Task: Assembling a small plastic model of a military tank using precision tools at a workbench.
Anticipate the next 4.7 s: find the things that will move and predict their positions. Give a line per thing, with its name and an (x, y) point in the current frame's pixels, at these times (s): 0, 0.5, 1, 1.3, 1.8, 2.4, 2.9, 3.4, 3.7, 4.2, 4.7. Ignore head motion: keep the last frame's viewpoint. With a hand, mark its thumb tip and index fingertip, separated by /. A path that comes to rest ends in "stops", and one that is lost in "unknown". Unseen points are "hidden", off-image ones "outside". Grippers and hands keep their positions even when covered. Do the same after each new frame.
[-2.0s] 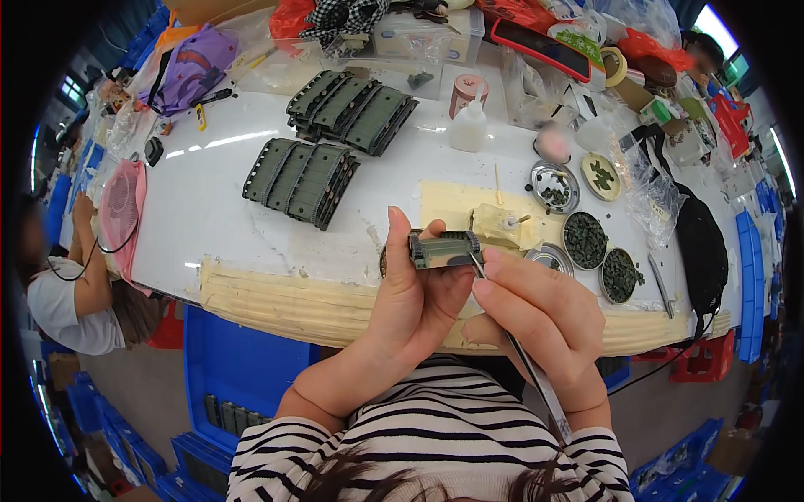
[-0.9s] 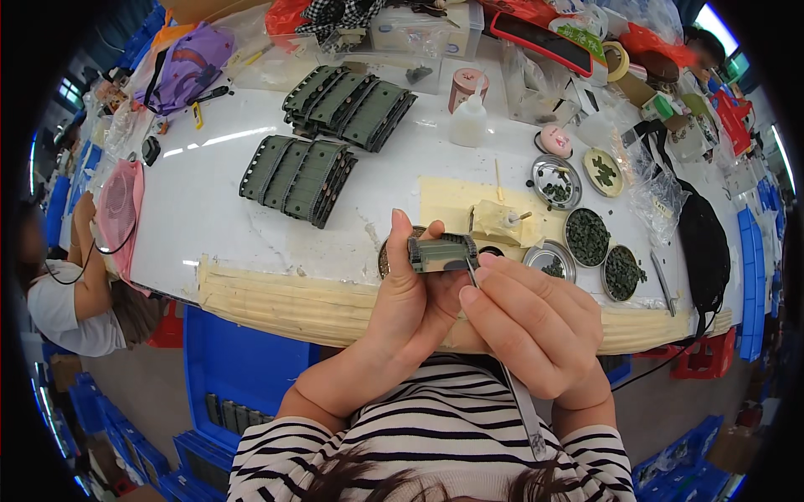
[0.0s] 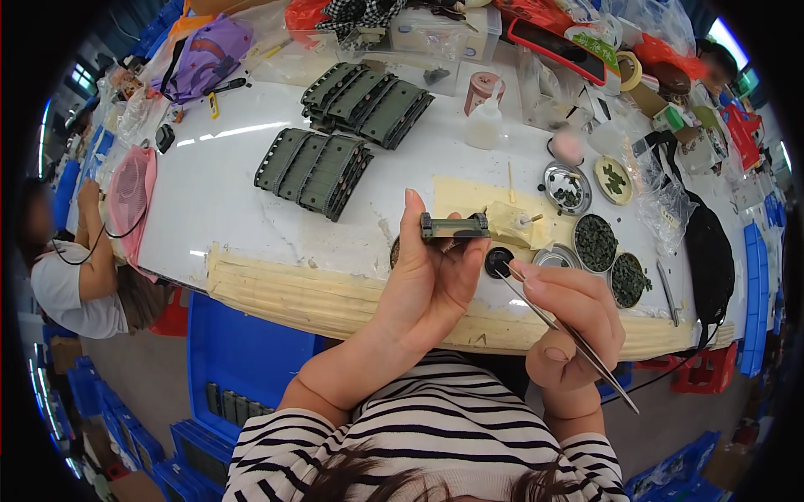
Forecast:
green camouflage model tank hull: (455, 227) (450, 242) (451, 244) (451, 244) (451, 246) (444, 244) (453, 244) (452, 226) (455, 220) (458, 228) (451, 243)
metal tweezers: (569, 336) (544, 350) (534, 353) (529, 354) (532, 355) (535, 347) (534, 341) (538, 353) (545, 348) (549, 343) (530, 348)
left hand: (394, 195)/(461, 221) (403, 205)/(431, 186) (419, 224)/(426, 186) (411, 212)/(423, 182) (414, 217)/(423, 183) (406, 220)/(413, 186) (401, 208)/(431, 191) (390, 192)/(461, 209) (393, 188)/(463, 208) (393, 191)/(462, 211) (380, 200)/(445, 206)
right hand: (513, 336)/(531, 284) (491, 347)/(501, 302) unknown

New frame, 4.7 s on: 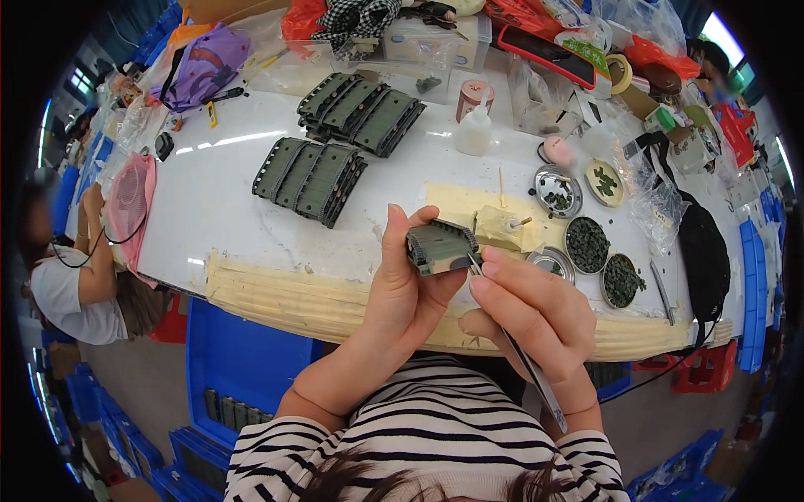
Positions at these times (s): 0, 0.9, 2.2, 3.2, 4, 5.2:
green camouflage model tank hull: (442, 247) (431, 251) (429, 253) (466, 280) (469, 281) (465, 334)
metal tweezers: (519, 346) (508, 360) (528, 307) (566, 314) (542, 324) (587, 302)
left hand: (373, 207)/(436, 212) (373, 216)/(423, 213) (416, 276)/(361, 193) (461, 310)/(452, 272) (463, 312)/(454, 272) (450, 334)/(467, 309)
right hand: (464, 319)/(479, 283) (476, 316)/(473, 286) (476, 311)/(510, 288) (589, 341)/(537, 284) (532, 356)/(537, 271) (550, 341)/(544, 323)

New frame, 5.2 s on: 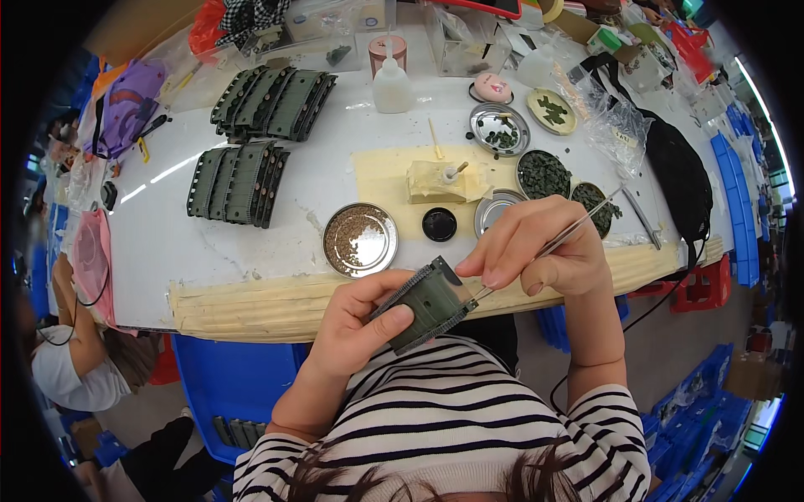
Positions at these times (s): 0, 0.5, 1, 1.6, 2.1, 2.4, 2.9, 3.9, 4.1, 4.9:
green camouflage model tank hull: (423, 306) (424, 308) (427, 312) (410, 272) (408, 272) (408, 272) (409, 273) (412, 276) stops
metal tweezers: (548, 245) (544, 246) (540, 245) (553, 223) (532, 236) (532, 239) (531, 238) (533, 241) stops
left hand: (405, 310)/(422, 278) (406, 312)/(422, 280) (409, 320)/(430, 287) (402, 290)/(396, 260) (401, 288)/(392, 262) (400, 290)/(388, 263) (401, 294)/(388, 264) stops
right hand: (514, 298)/(501, 279) (510, 299)/(500, 282) (505, 305)/(497, 288) (514, 242)/(492, 236) (485, 252)/(471, 240) (478, 255)/(467, 242) (474, 255)/(465, 246) (485, 254)/(470, 248) (477, 254)/(469, 247) (475, 255)/(467, 247)

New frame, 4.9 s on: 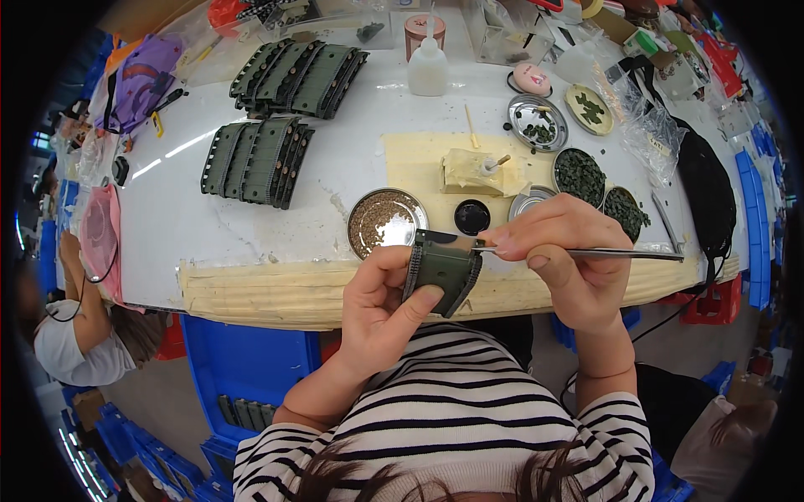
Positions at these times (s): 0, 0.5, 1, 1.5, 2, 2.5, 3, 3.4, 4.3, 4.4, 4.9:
green camouflage model tank hull: (443, 272) (426, 268) (425, 287) (430, 278) (442, 279) (442, 282) (431, 310) (448, 322) (450, 311) (450, 318) (420, 289)
metal tweezers: (579, 252) (601, 239) (579, 212) (544, 193) (560, 223) (537, 231) (545, 192) (544, 195) (673, 248) (666, 245) (632, 162)
thin wooden glue applicator stick: (502, 161) (502, 161) (502, 161) (500, 162) (497, 217) (477, 218) (498, 162) stops
left hand: (433, 290)/(423, 257) (409, 279)/(424, 233) (376, 251)/(490, 259) (390, 239)/(500, 258) (402, 239)/(507, 256) (401, 238)/(504, 259) (373, 306)/(477, 276) (393, 327)/(490, 295) (403, 334)/(483, 282) (428, 360)/(482, 280) (402, 266)/(443, 245)
right hand: (516, 256)/(508, 248) (570, 247)/(540, 231) (536, 171)/(538, 154) (507, 169)/(518, 157) (504, 218)/(520, 194) (486, 220)/(500, 197) (513, 158)/(525, 148) (508, 169)/(520, 144) (695, 221)/(642, 173) (673, 204)/(633, 184) (622, 162)/(623, 156)

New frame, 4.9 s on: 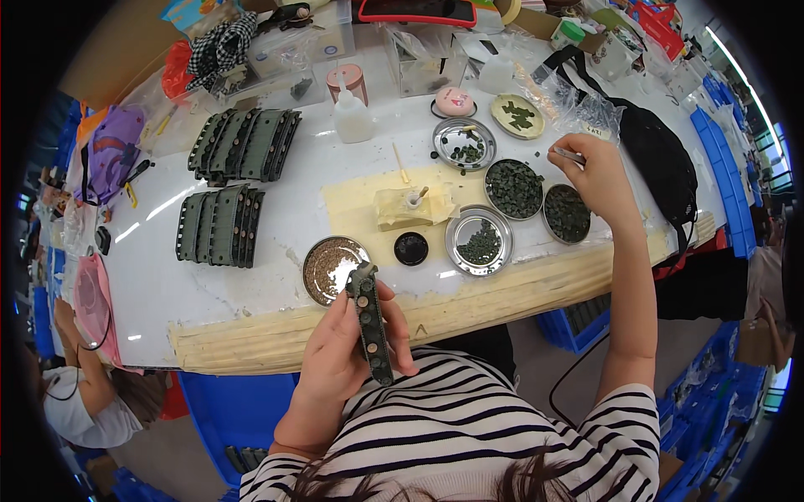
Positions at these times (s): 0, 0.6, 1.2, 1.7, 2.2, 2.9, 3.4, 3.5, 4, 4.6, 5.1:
green camouflage model tank hull: (369, 323) (373, 306) (384, 302) (397, 309) (397, 309) (398, 313) (405, 312) (406, 313) (407, 312) (406, 314) (393, 307)
metal tweezers: (569, 156) (562, 145) (525, 278) (511, 283) (515, 275) (512, 290) (479, 342) (476, 344) (474, 349) (483, 349) (567, 269)
left hand: (347, 305)/(387, 279) (370, 309)/(373, 268) (393, 316)/(389, 281) (403, 325)/(393, 283) (402, 325)/(392, 283) (404, 329)/(396, 290) (403, 331)/(396, 296) (402, 332)/(396, 297) (414, 330)/(395, 302) (413, 331)/(398, 300) (401, 323)/(395, 285)
right hand: (559, 159)/(560, 153) (546, 147)/(553, 143) (457, 277)/(444, 261) (440, 276)/(424, 260) (438, 275)/(430, 259) (434, 281)/(431, 264) (440, 291)/(432, 267) (442, 293)/(434, 266) (445, 297)/(432, 270) (439, 302)/(431, 273) (520, 236)/(523, 216)

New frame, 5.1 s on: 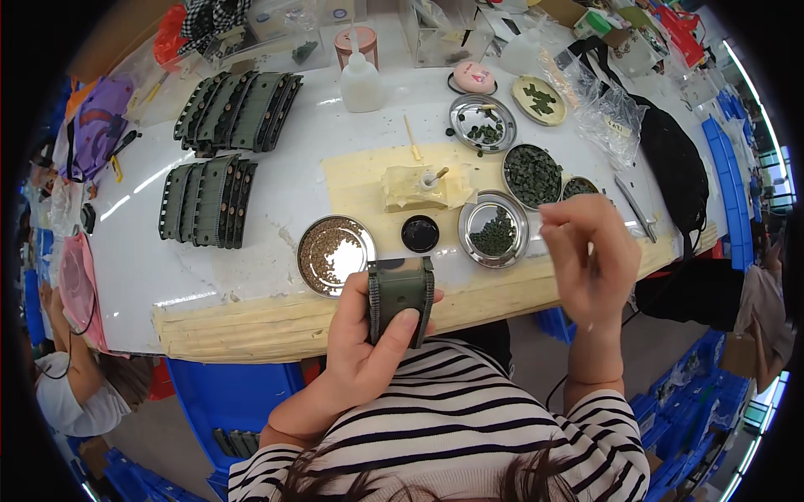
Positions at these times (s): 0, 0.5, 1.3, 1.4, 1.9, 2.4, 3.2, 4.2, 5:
green camouflage model tank hull: (401, 299) (401, 301) (400, 301) (400, 301) (398, 298) (384, 279) (402, 283) (412, 288) (416, 291)
metal tweezers: (592, 274) (606, 224) (626, 220) (627, 220) (624, 254) (515, 325) (461, 371) (464, 350) (484, 347)
right hand: (545, 231)/(552, 211) (597, 216)/(597, 202) (602, 202)/(602, 191) (603, 200)/(603, 190) (572, 220)/(572, 206) (452, 289)/(444, 260) (445, 314)/(428, 296) (439, 284)/(428, 255) (432, 291)/(431, 264)

